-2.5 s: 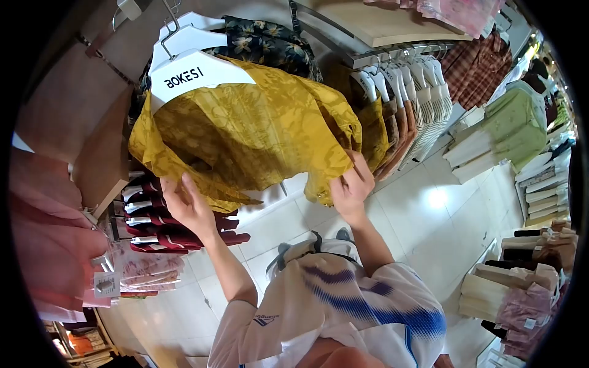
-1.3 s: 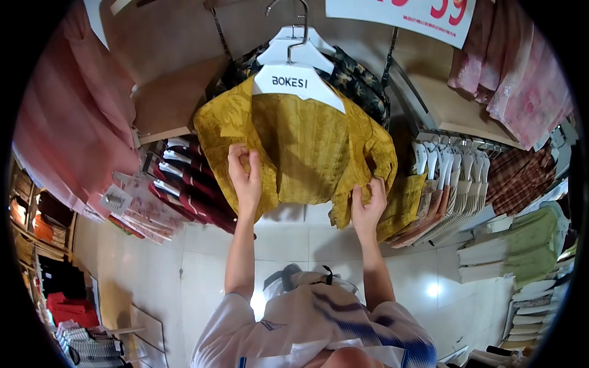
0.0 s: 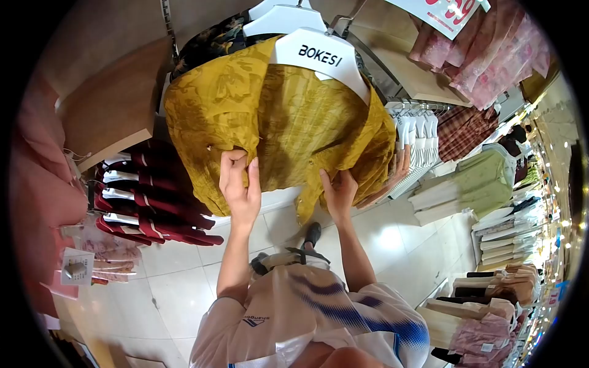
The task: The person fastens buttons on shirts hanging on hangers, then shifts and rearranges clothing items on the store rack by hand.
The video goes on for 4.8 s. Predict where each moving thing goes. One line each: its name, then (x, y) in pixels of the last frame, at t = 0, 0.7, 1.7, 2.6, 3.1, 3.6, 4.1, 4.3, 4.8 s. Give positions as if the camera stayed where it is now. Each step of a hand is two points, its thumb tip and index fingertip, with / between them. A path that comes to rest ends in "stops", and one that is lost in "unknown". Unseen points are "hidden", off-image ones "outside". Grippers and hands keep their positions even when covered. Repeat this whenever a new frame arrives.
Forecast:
mustard yellow patterned shirt: (281, 133) (285, 137) (282, 138) (289, 147) stops
left hand: (254, 160)/(247, 158) (248, 162)/(244, 156) (250, 156)/(246, 154) (278, 166)/(271, 150) (280, 167)/(276, 152) (279, 171)/(274, 163) (273, 167)/(277, 156) (269, 167)/(278, 155) (264, 156)/(269, 143)
right hand: (324, 171)/(333, 167) (335, 167)/(321, 143) (342, 166)/(331, 154) (303, 171)/(297, 159) (298, 170)/(296, 166) (292, 171)/(290, 167) (293, 162)/(268, 145) (289, 154)/(266, 138) (286, 153)/(284, 145)

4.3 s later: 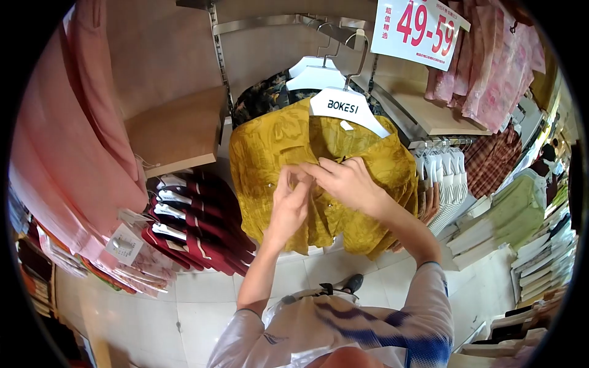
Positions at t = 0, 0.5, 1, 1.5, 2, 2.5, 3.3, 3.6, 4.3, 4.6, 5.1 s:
left hand: (307, 190)/(313, 179) (303, 180)/(306, 169) (304, 179)/(307, 175) (306, 180)/(307, 176) (308, 185)/(313, 175) (316, 199)/(305, 185) (324, 198)/(322, 190) (332, 203)/(328, 188) (320, 206)/(314, 203) stops
right hand: (321, 179)/(304, 165) (319, 178)/(317, 171) (321, 181)/(321, 173) (319, 181)/(320, 176) (321, 168)/(317, 165) (322, 169)/(314, 160) (329, 182)/(329, 164) (330, 183)/(328, 166) (331, 209)/(320, 200) (325, 206)/(315, 195) (322, 204)/(310, 195)

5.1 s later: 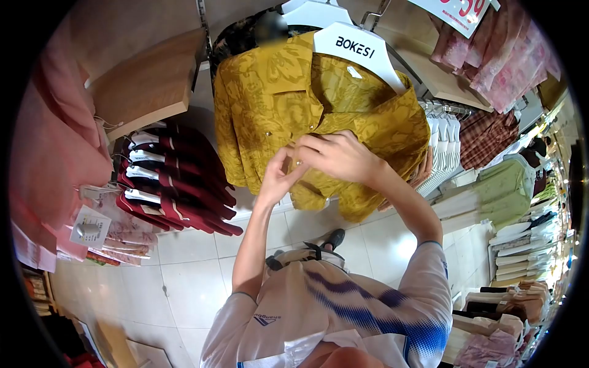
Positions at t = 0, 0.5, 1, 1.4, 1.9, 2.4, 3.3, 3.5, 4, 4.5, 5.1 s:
left hand: (307, 164)/(300, 159) (301, 161)/(300, 157) (299, 163)/(295, 161) (300, 162)/(297, 161) (302, 160)/(299, 157) (305, 162)/(302, 160) (300, 159)/(300, 154) (298, 155)/(296, 152) (297, 155)/(297, 147) (302, 159)/(301, 152) (296, 164)/(295, 161)
right hand: (316, 161)/(301, 150) (316, 163)/(312, 156) (325, 167)/(319, 160) (321, 170)/(319, 163) (317, 166)/(323, 161) (315, 161)/(322, 157) (313, 158)/(320, 156) (313, 157)/(317, 152) (312, 153)/(316, 148) (315, 141)/(318, 135) (320, 152)/(312, 143)

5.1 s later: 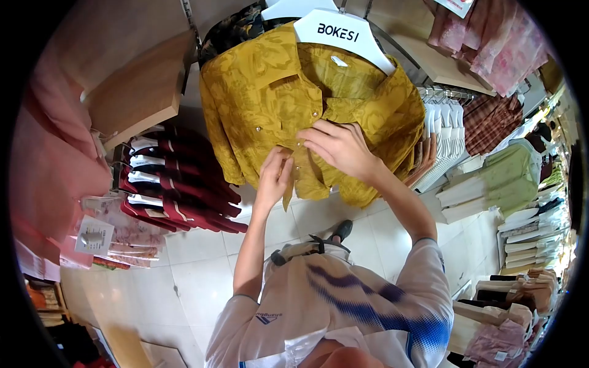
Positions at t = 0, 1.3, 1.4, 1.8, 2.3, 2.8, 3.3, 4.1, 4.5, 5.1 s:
left hand: (292, 159)/(291, 156) (295, 163)/(294, 160) (297, 164)/(294, 160) (299, 168)/(298, 165) (299, 174)/(298, 167) (300, 169)/(299, 163) (295, 161)/(294, 157) (300, 161)/(299, 153) (297, 162)/(296, 154) (303, 167)/(299, 156)
right hand: (314, 146)/(306, 137) (307, 167)/(305, 160) (307, 167)/(305, 160) (308, 168)/(305, 163) (306, 171)/(304, 166) (316, 169)/(293, 164) (304, 161)/(305, 154) (307, 157)/(306, 150) (311, 155)/(310, 148) (310, 160)/(308, 151)

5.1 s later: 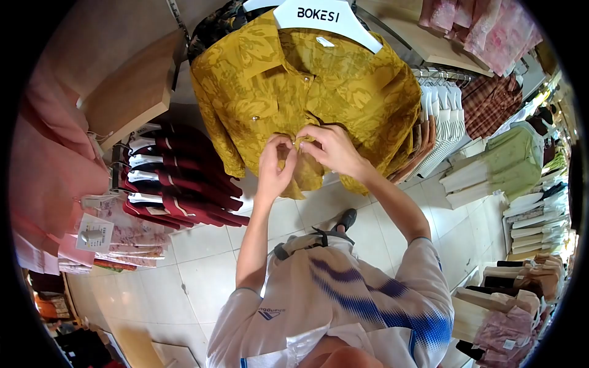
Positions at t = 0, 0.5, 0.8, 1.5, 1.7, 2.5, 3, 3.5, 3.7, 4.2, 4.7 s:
left hand: (296, 153)/(291, 141) (295, 165)/(294, 165) (294, 163)/(293, 165) (283, 171)/(283, 172) (288, 172)/(290, 173) (285, 168)/(290, 167) (288, 167)/(291, 166) (292, 173)/(294, 172) (296, 176)/(295, 172) (294, 175)/(297, 168) (296, 170)/(298, 163)
right hand: (303, 145)/(300, 136) (307, 138)/(307, 128) (300, 174)/(299, 164) (301, 176)/(303, 173) (300, 173)/(301, 169) (296, 170)/(299, 166) (297, 175)/(301, 172) (303, 176)/(304, 173) (304, 176)/(305, 172) (302, 171)/(303, 165) (304, 166)/(303, 158)

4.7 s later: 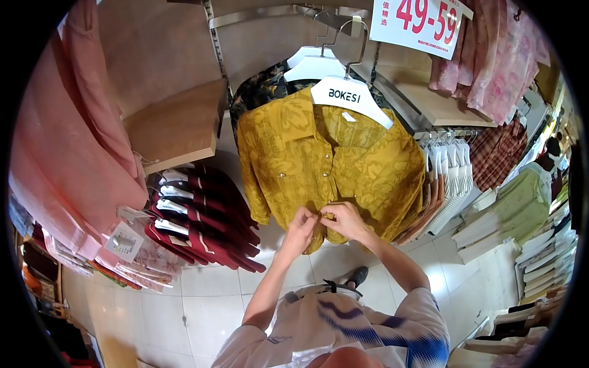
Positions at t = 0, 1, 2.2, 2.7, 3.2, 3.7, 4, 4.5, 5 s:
left hand: (316, 223)/(318, 217) (319, 220)/(319, 210) (312, 224)/(320, 223) (304, 221)/(318, 231) (304, 230)/(306, 230) (306, 238)/(306, 236) (309, 240)/(308, 234) (304, 242)/(304, 237) (306, 239)/(307, 232)
right hand: (323, 220)/(323, 213) (324, 212)/(324, 206) (319, 229)/(315, 222) (316, 231)/(317, 226) (319, 231)/(316, 226) (321, 236)/(313, 237) (320, 235)/(315, 235) (326, 224)/(323, 225) (316, 230)/(313, 229)

